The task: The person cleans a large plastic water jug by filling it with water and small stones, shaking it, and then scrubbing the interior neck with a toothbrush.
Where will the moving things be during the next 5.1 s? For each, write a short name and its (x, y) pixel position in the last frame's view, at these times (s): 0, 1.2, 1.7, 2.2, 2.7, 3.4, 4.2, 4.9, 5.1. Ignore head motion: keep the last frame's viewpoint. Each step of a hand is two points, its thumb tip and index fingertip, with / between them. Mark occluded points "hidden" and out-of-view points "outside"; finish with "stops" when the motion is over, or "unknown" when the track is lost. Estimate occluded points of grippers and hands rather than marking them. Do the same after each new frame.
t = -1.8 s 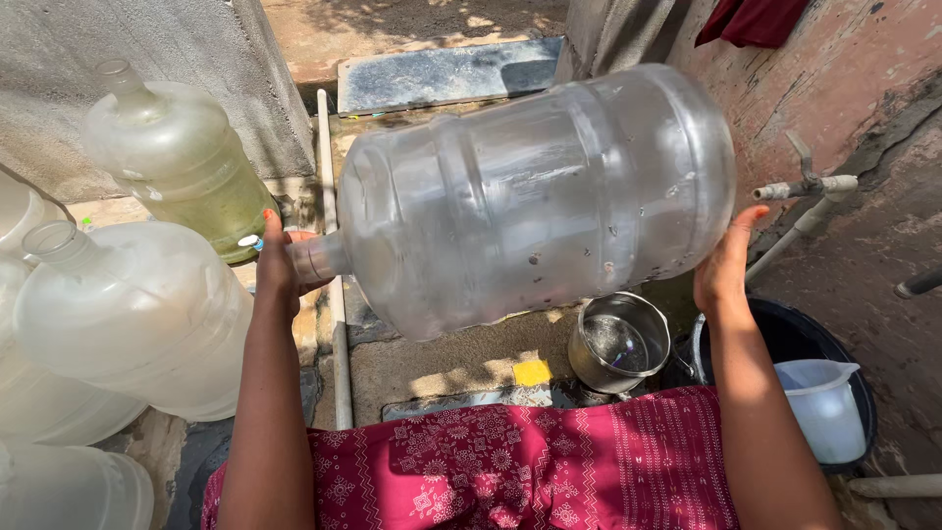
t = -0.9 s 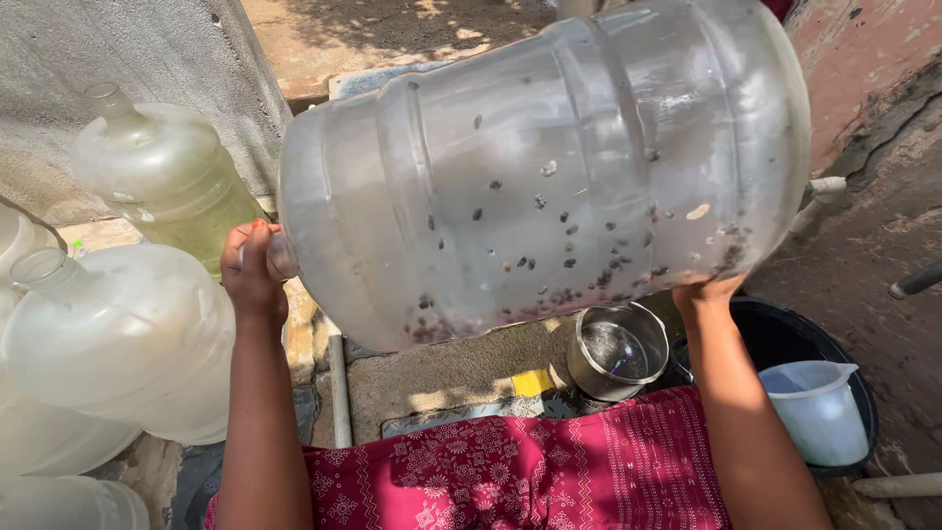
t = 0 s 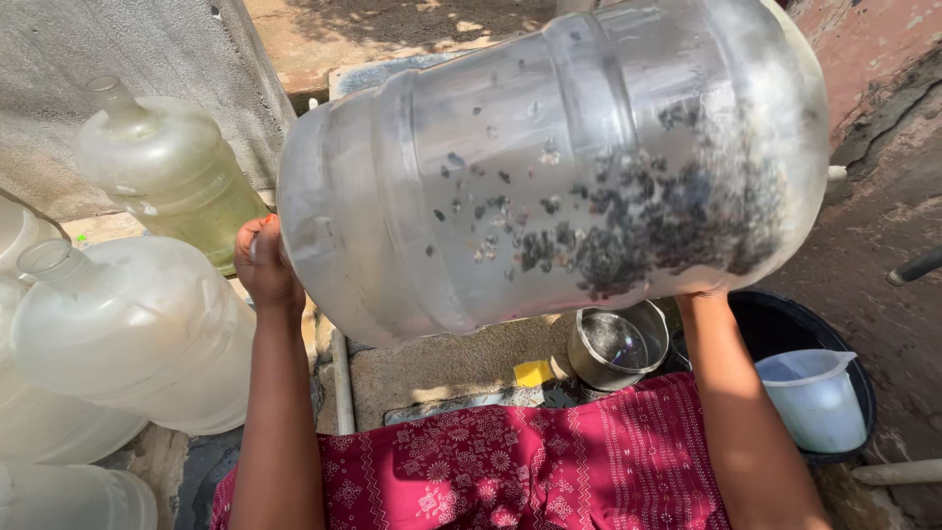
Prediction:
large clear plastic water jug: (545, 169) (520, 179) (509, 210) (536, 166) (513, 214) (513, 285) (530, 183) (575, 156) (566, 162)
left hand: (269, 218)/(275, 223) (264, 229)/(297, 248) (288, 230)/(291, 232) (279, 210)/(309, 226) (286, 233)/(292, 228) (333, 257)/(337, 289) (298, 236)/(305, 238) (263, 226)/(269, 204) (271, 223)/(280, 218)
right hand: (739, 205)/(721, 176) (742, 205)/(709, 177) (673, 205)/(677, 189) (759, 194)/(733, 169) (687, 211)/(675, 195) (640, 230)/(632, 253) (734, 209)/(707, 185) (770, 199)/(735, 154) (742, 203)/(720, 170)

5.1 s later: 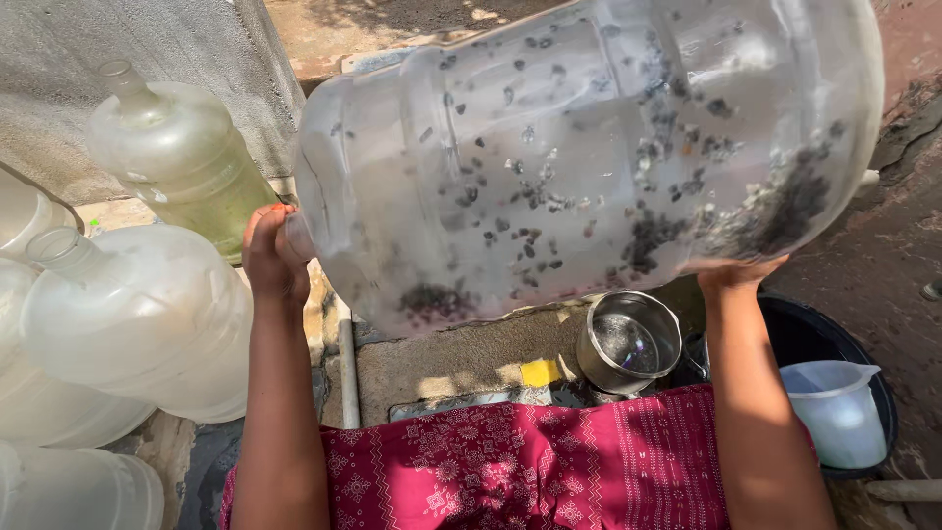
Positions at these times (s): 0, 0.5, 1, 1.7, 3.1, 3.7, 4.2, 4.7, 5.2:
large clear plastic water jug: (581, 152) (505, 275) (571, 154) (499, 171) (450, 292) (472, 137) (455, 281) (502, 137) (472, 239)
left hand: (272, 212)/(282, 206) (317, 238)/(315, 267) (232, 205)/(244, 192) (226, 216)/(229, 204) (469, 216)/(449, 192) (208, 238)/(216, 176) (339, 230)/(324, 241) (355, 218)/(277, 110) (337, 208)/(326, 214)
right hand: (770, 198)/(745, 162) (631, 231)/(642, 270) (724, 194)/(714, 161) (705, 208)/(689, 171) (436, 228)/(454, 209) (752, 125)/(722, 123) (637, 273)/(620, 297) (764, 166)/(688, 176) (675, 218)/(654, 239)

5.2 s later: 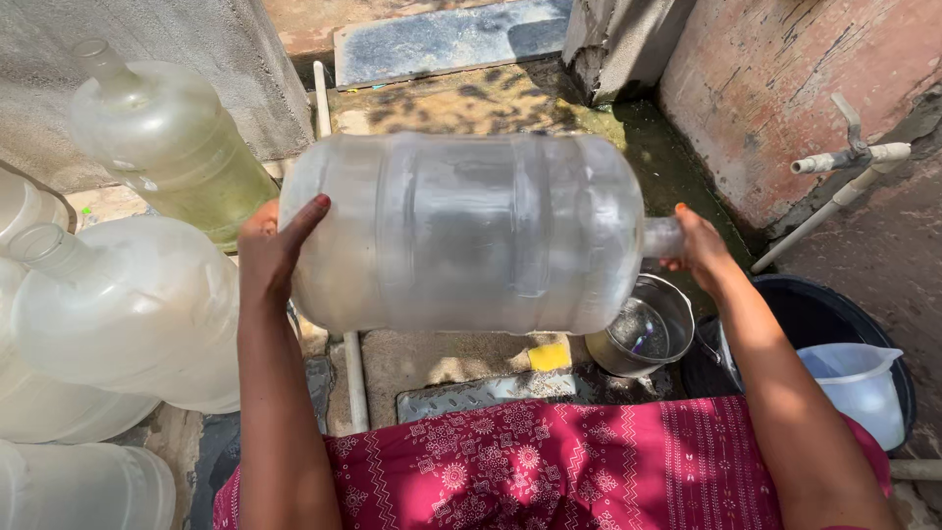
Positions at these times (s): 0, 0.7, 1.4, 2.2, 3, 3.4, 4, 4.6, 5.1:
large clear plastic water jug: (464, 233) (491, 289) (515, 143) (529, 150) (508, 156) (493, 257) (490, 145) (468, 208) (494, 157)
left hand: (316, 205)/(307, 210) (372, 223)/(347, 232) (332, 259)/(250, 160) (357, 293)/(239, 160) (264, 299)/(189, 198) (373, 218)/(341, 235) (326, 275)/(231, 164) (307, 218)/(296, 198) (326, 232)/(253, 156)
right hand: (680, 207)/(657, 228) (672, 250)/(664, 277) (796, 163)/(733, 184) (789, 155)/(749, 163) (819, 145)/(761, 154) (695, 219)/(678, 257) (773, 150)/(725, 150) (706, 191)/(684, 205) (749, 178)/(702, 200)

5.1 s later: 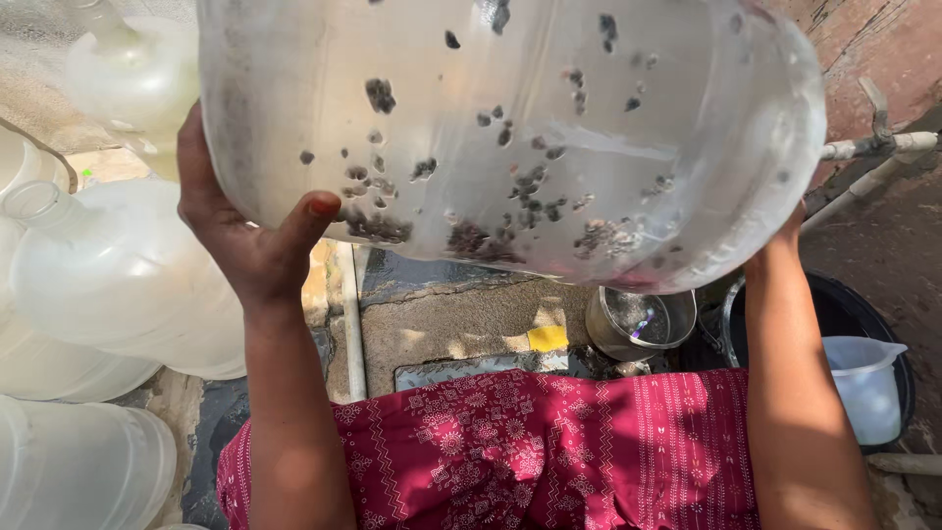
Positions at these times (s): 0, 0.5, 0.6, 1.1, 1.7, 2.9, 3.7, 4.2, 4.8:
large clear plastic water jug: (503, 125) (474, 120) (476, 101) (485, 280) (512, 116) (495, 242) (501, 147) (493, 98) (486, 268)
left hand: (326, 195)/(251, 113) (202, 182)/(213, 121) (202, 233)/(150, 112) (374, 210)/(336, 234) (331, 259)/(214, 125) (370, 202)/(354, 218) (340, 169)/(316, 157) (193, 186)/(209, 144) (376, 203)/(341, 231)
right hand: (769, 157)/(717, 179) (788, 148)/(747, 151) (823, 135)/(773, 134) (660, 238)/(658, 256) (779, 150)/(758, 129) (681, 200)/(664, 245) (761, 149)/(723, 164) (855, 134)/(804, 124) (681, 212)/(670, 245)

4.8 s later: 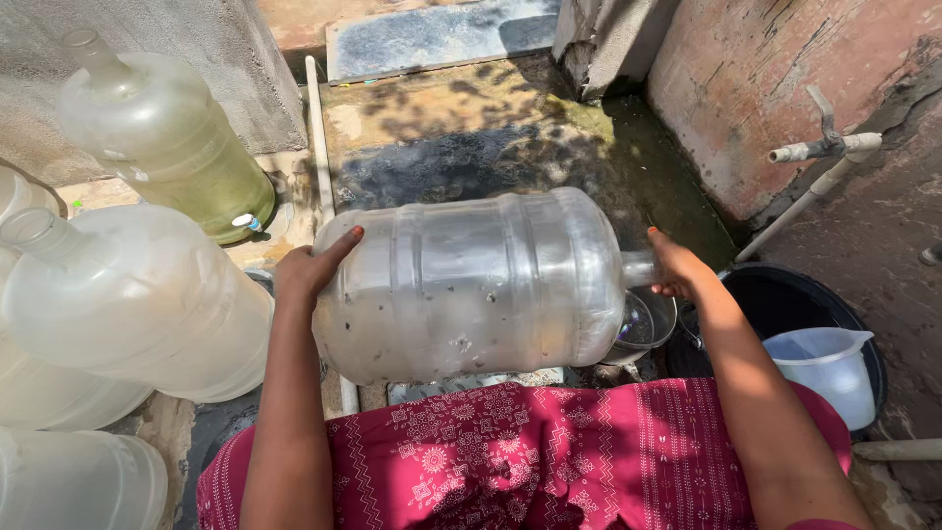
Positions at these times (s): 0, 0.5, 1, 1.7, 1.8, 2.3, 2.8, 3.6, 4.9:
large clear plastic water jug: (471, 287) (436, 154) (477, 277) (487, 180) (479, 256) (502, 129) (479, 294) (473, 207) (448, 118)
left hand: (360, 229)/(327, 257) (280, 294)/(176, 182) (358, 233)/(332, 254) (344, 192)/(313, 170) (353, 213)/(335, 224) (308, 249)/(231, 155) (369, 230)/(332, 266) (333, 188)/(312, 202) (173, 204)/(210, 159)
right hand: (658, 226)/(649, 258) (751, 147)/(712, 146) (650, 233)/(643, 252) (699, 187)/(666, 216) (660, 217)/(646, 254) (776, 160)/(746, 144) (646, 241)/(645, 262) (683, 189)/(656, 220) (773, 136)/(742, 134)

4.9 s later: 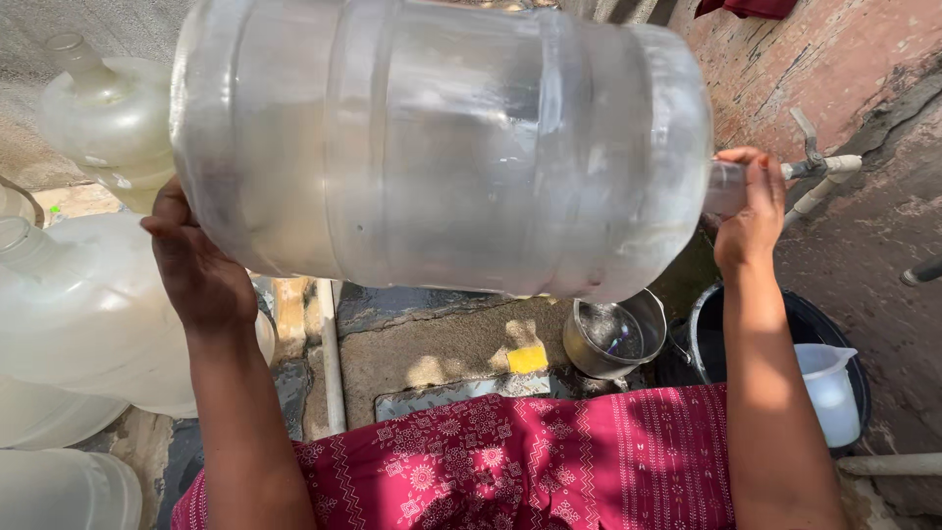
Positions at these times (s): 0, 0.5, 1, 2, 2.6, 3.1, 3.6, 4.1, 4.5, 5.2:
large clear plastic water jug: (445, 144) (474, 208) (453, 145) (507, 140) (473, 311) (628, 186) (733, 165) (827, 146) (659, 127) (638, 140)
left hand: (163, 230)/(202, 181) (337, 215)/(313, 214) (201, 261)/(168, 187) (282, 243)/(253, 166) (354, 244)/(335, 262) (589, 209)/(500, 24) unknown
right hand: (762, 168)/(732, 164) (698, 200)/(670, 229) (809, 164)/(757, 160) (775, 170)/(747, 157) (644, 271)/(634, 281) unknown

